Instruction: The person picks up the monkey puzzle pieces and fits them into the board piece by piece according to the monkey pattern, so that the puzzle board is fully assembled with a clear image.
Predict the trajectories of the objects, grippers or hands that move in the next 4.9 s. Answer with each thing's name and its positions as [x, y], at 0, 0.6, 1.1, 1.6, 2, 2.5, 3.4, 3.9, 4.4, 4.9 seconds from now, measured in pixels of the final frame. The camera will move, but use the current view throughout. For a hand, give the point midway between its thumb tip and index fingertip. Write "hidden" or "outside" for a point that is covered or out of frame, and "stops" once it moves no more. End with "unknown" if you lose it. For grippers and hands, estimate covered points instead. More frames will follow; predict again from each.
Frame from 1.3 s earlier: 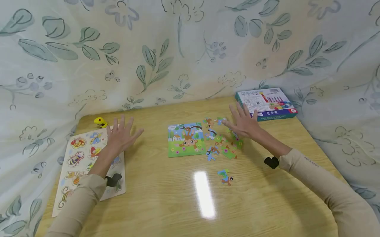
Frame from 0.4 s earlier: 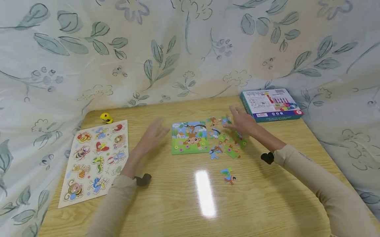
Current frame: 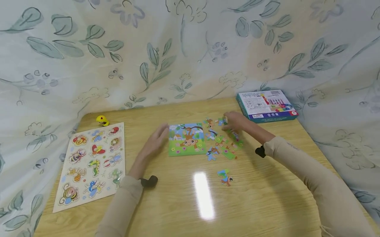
blue puzzle piece with white cloud: [222, 121] [221, 120] [223, 121] [223, 122] [221, 120] [206, 117] [173, 128] stops
left hand: [169, 126] [172, 133] [177, 138] [176, 138] [175, 139] stops
right hand: [225, 122] [222, 122] [227, 120] [226, 124] [224, 124] [206, 120] [176, 130] stops

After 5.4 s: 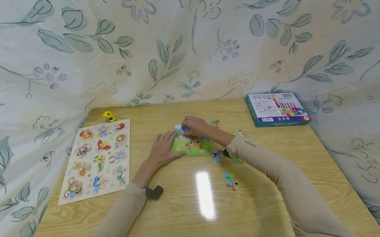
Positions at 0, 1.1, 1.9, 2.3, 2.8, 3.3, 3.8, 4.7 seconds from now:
blue puzzle piece with branch and monkey tail: [217, 157] [217, 157] [217, 157] [217, 157] [217, 157] [218, 157] [218, 157] [193, 128]
right hand: [184, 132] [240, 134] [242, 150] [241, 154] [224, 156] [222, 156] [224, 158] [195, 131]

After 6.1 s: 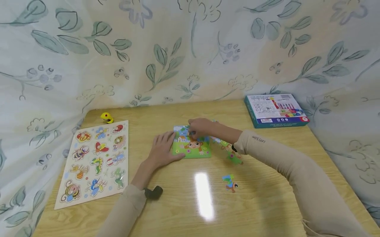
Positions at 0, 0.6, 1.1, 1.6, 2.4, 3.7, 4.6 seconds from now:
right hand: [195, 136] [192, 133] [192, 133] [190, 131] [248, 133] [237, 163] [251, 148]

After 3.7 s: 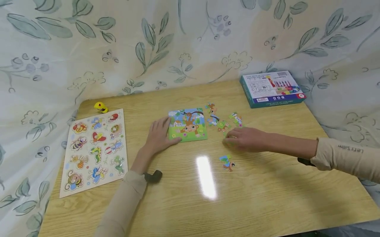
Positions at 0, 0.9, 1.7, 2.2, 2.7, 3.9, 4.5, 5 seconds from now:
blue puzzle piece with curved dark branch: [213, 120] [213, 120] [213, 120] [213, 120] [213, 120] [210, 120] [198, 114] [197, 114]
right hand: [232, 145] [246, 129] [246, 126] [242, 124] [233, 124] [211, 121] [198, 116] [198, 116]

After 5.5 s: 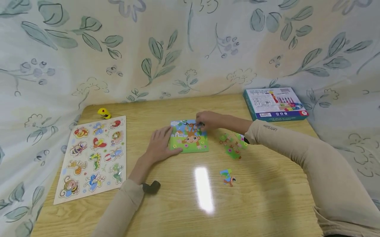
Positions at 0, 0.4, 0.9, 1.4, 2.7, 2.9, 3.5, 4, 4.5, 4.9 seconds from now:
puzzle piece with small white house: [241, 135] [241, 135] [241, 135] [241, 135] [241, 135] [241, 135] [241, 135] [241, 134] [238, 126] [235, 125]
right hand: [200, 128] [199, 129] [199, 129] [198, 129] [199, 125] [216, 121] [256, 137] [244, 133] [237, 130] [235, 127]

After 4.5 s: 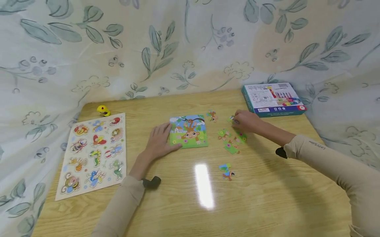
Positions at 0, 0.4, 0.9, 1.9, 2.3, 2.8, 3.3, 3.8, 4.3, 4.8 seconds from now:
puzzle piece with small white house: [235, 120] [232, 119] [204, 121] [176, 130] stops
right hand: [235, 125] [234, 123] [204, 125] [180, 130] [180, 133] [181, 135] [181, 134] [180, 133] [180, 134] [205, 110]

